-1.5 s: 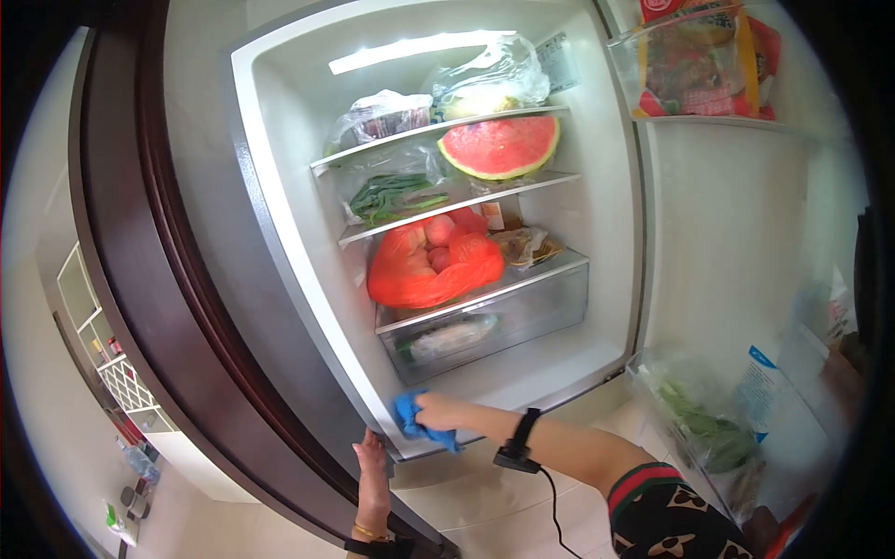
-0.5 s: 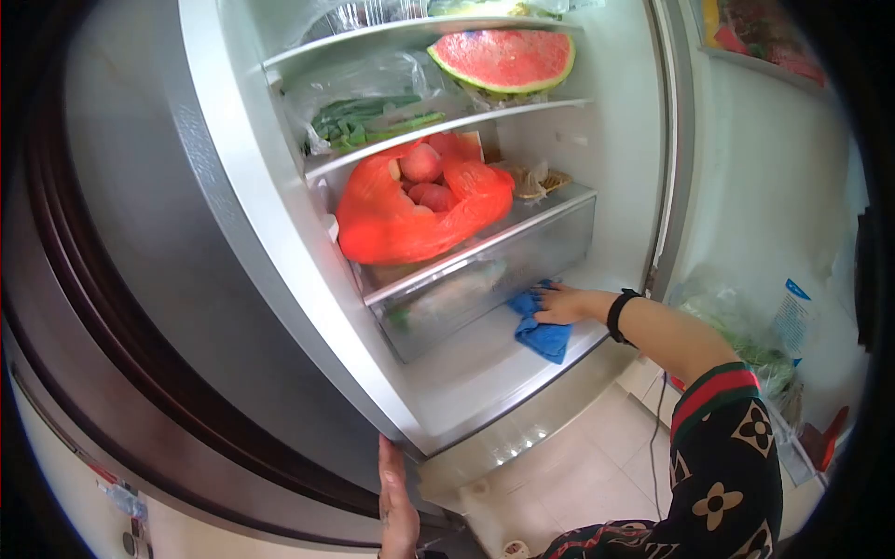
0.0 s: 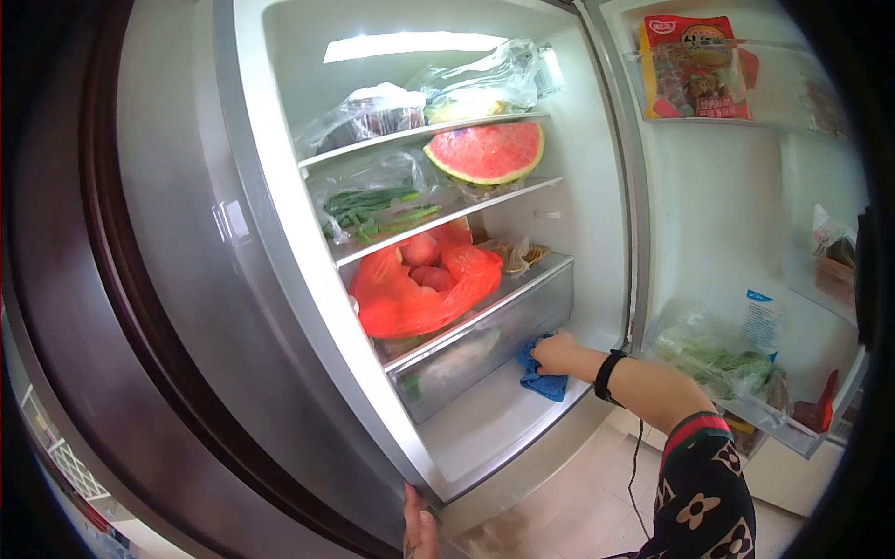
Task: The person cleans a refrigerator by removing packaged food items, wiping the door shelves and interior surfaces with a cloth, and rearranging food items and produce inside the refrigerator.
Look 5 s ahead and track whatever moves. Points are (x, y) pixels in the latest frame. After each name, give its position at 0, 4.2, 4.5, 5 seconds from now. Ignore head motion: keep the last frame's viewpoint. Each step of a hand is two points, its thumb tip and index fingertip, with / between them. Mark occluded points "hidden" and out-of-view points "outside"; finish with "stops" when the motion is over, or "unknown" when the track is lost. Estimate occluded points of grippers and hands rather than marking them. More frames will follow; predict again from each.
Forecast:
left hand: (423, 507)/(411, 486) (435, 519)/(414, 486) (432, 509)/(411, 482) (453, 514)/(408, 488)
right hand: (538, 376)/(539, 361) (369, 128)/(368, 94) (353, 91)/(369, 85) (346, 79)/(375, 71)

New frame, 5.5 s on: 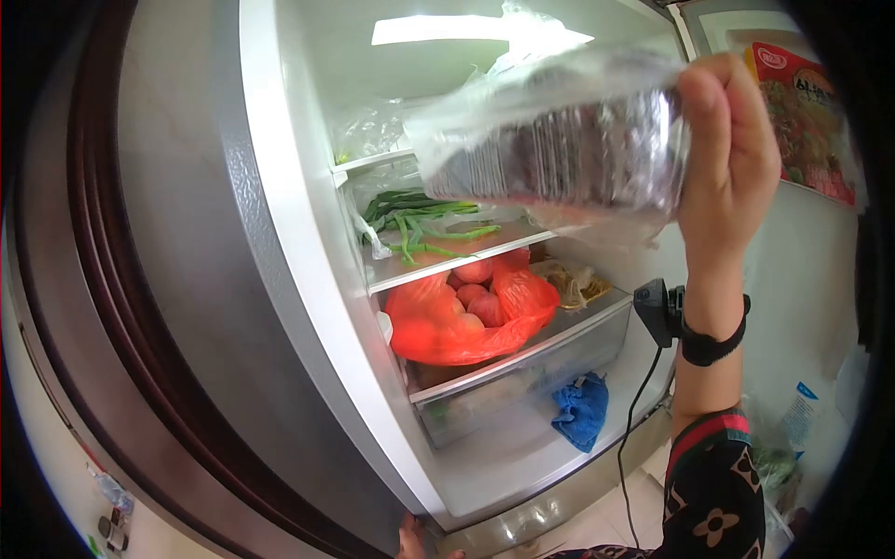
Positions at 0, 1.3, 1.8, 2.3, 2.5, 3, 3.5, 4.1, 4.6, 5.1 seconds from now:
blue cloth: (580, 409) (580, 409) (580, 409) (580, 409) (580, 409) (580, 409) (580, 409) (581, 395) (602, 383) (549, 427)
bagged clear tub of dark fruit: (552, 147) (446, 219) stops
green pepper in clear bag: (366, 137) hidden hidden (445, 83) (449, 76) (365, 123) stops

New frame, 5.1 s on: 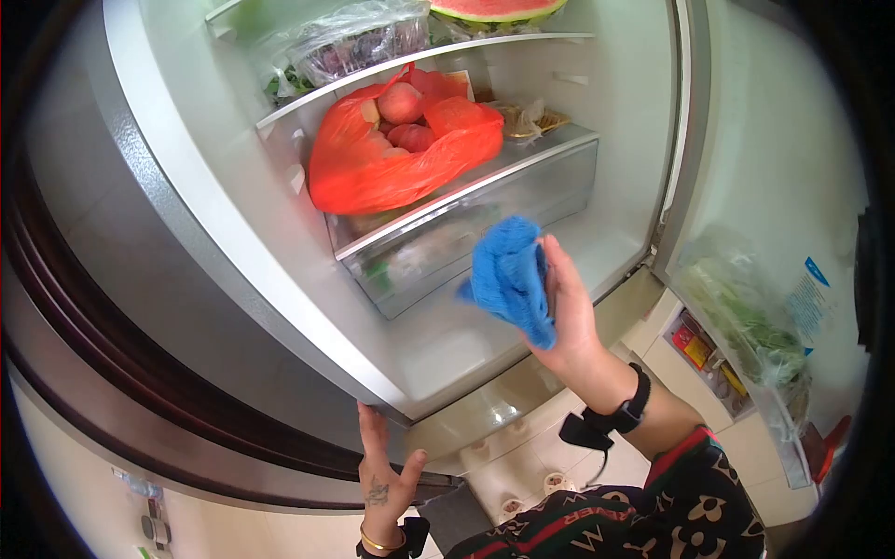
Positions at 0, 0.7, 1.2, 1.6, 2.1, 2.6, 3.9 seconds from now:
blue cloth: (510, 277) (530, 208) (458, 238) (573, 185) (552, 257) (434, 361) (622, 294)
left hand: (424, 449)/(359, 403) (422, 448)/(360, 404) (429, 444)/(362, 404) (424, 444)/(354, 402) (419, 447)/(355, 400) (405, 446)/(358, 394) (385, 462)/(394, 435)
right hand: (529, 252)/(518, 242) (530, 219)/(528, 210) (476, 248)/(478, 231) (567, 189)/(570, 170) (534, 274)/(547, 249) (440, 400)/(430, 389) (625, 319)/(629, 312)

